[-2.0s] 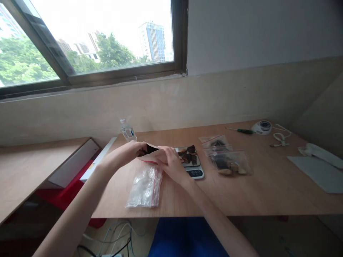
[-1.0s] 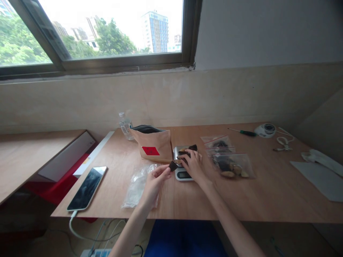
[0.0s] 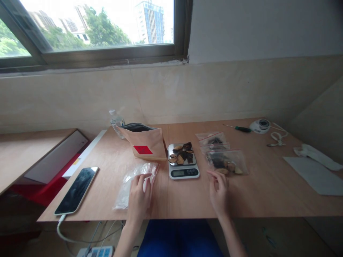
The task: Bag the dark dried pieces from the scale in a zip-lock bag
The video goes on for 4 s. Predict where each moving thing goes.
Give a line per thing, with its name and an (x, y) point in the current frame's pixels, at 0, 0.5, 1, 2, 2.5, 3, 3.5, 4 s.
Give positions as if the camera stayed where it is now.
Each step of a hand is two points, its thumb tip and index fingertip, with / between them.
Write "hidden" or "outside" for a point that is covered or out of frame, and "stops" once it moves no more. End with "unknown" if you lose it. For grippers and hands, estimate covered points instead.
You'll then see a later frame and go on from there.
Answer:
clear zip-lock bag: hidden (139, 181) (135, 181) (154, 168) (166, 175) (169, 179) (170, 179) (172, 177)
left hand: (149, 180)/(152, 176) (148, 190)/(144, 185) (140, 189)/(139, 190) (150, 172)/(151, 179) (165, 171)/(166, 173) (166, 173)/(163, 163) (167, 173)/(165, 165) (169, 171)/(166, 162)
right hand: (212, 178)/(207, 173) (212, 178)/(207, 173) (207, 179)/(202, 175) (185, 160)/(187, 144) (190, 155)/(186, 147) (188, 155)/(186, 149) (191, 153)/(192, 153) (187, 152)/(190, 152)

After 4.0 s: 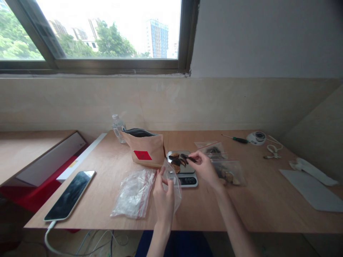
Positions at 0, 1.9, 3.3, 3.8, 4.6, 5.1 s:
clear zip-lock bag: (171, 184) (165, 186) (162, 187) (164, 182) (162, 177) (161, 178)
bunch of dark dried pieces: (183, 159) (174, 172) (160, 187) (162, 182) stops
small brown dried piece: (174, 157) (174, 157) (174, 157) (174, 157) (173, 157) (164, 177)
left hand: (168, 178)/(165, 168) (161, 183)/(165, 184) (155, 189)/(158, 194) (157, 184)/(161, 187) (154, 182)/(158, 185) (154, 182)/(158, 184)
right hand: (187, 160)/(189, 160) (173, 173)/(168, 167) (168, 169)/(166, 164) (175, 164)/(172, 163) (173, 159)/(171, 158) (169, 163)/(167, 159)

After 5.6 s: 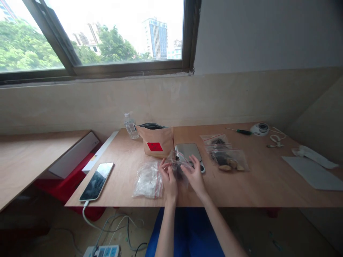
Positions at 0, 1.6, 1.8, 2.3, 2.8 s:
clear zip-lock bag: (177, 171) (189, 172) (189, 172) (189, 174) (191, 176)
bunch of dark dried pieces: (178, 174) (189, 175) (189, 175) (189, 176) (191, 178)
right hand: (183, 165)/(189, 155) (206, 163)/(200, 162) (205, 164)/(202, 163) (205, 164)/(203, 164) (208, 165)/(206, 165)

